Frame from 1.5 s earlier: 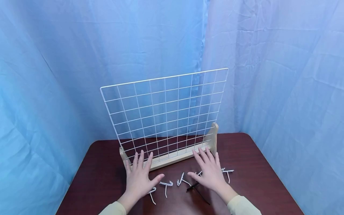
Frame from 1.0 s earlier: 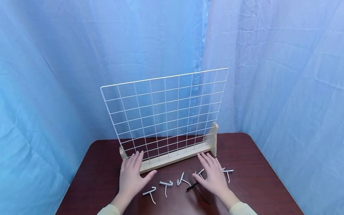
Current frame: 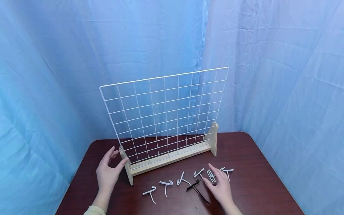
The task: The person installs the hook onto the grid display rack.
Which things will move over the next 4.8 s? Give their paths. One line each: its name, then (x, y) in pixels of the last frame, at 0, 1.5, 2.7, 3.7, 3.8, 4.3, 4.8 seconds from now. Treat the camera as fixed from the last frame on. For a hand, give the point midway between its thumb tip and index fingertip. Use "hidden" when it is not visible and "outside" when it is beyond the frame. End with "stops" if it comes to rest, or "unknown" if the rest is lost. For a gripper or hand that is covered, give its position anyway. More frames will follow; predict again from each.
left hand: (124, 152) (124, 144) stops
right hand: (209, 171) (233, 172) (233, 176) stops

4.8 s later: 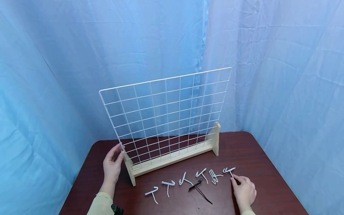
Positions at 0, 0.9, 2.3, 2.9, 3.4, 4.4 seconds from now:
white metal hook: (230, 171) (230, 171) (230, 172) (222, 164) (210, 159) (186, 156)
right hand: (235, 176) (237, 174) (236, 171) (229, 162) (217, 157) (192, 154)

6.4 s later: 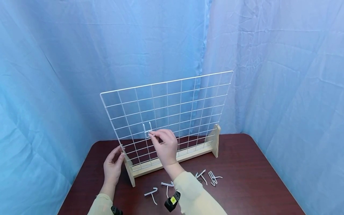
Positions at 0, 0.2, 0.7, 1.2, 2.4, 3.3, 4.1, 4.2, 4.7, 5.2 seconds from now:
white metal hook: (148, 131) (146, 130) (141, 129) stops
right hand: (153, 132) (150, 132) (146, 131) (141, 131) (145, 138) (156, 154) (173, 162) (176, 163) (189, 164) (205, 166)

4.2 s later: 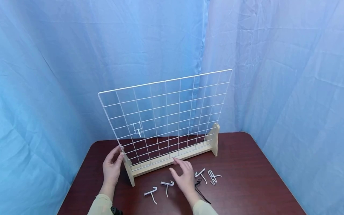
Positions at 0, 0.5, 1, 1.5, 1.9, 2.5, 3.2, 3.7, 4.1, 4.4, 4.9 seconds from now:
right hand: (175, 162) (188, 163) (205, 165) (218, 168) (223, 171) (224, 173) (220, 176) (220, 177) stops

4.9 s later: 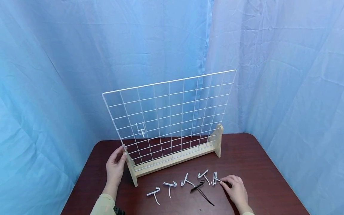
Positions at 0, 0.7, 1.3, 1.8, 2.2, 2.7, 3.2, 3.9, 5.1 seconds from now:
white metal hook: (216, 179) (216, 178) (215, 178) (215, 178) (217, 178) (216, 174) (211, 168) (196, 158) (176, 146)
right hand: (223, 180) (224, 178) (223, 175) (222, 175) (224, 173) (223, 172) (218, 168) (204, 159) (184, 148)

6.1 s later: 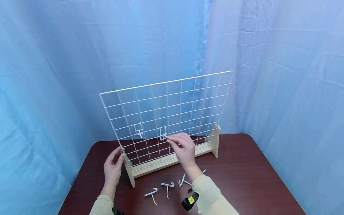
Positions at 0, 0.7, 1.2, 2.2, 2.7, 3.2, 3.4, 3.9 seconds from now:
white metal hook: (163, 134) (156, 127) (151, 126) stops
right hand: (171, 138) (162, 132) (157, 130) (156, 132) (158, 135) (164, 144) (167, 148) (172, 158)

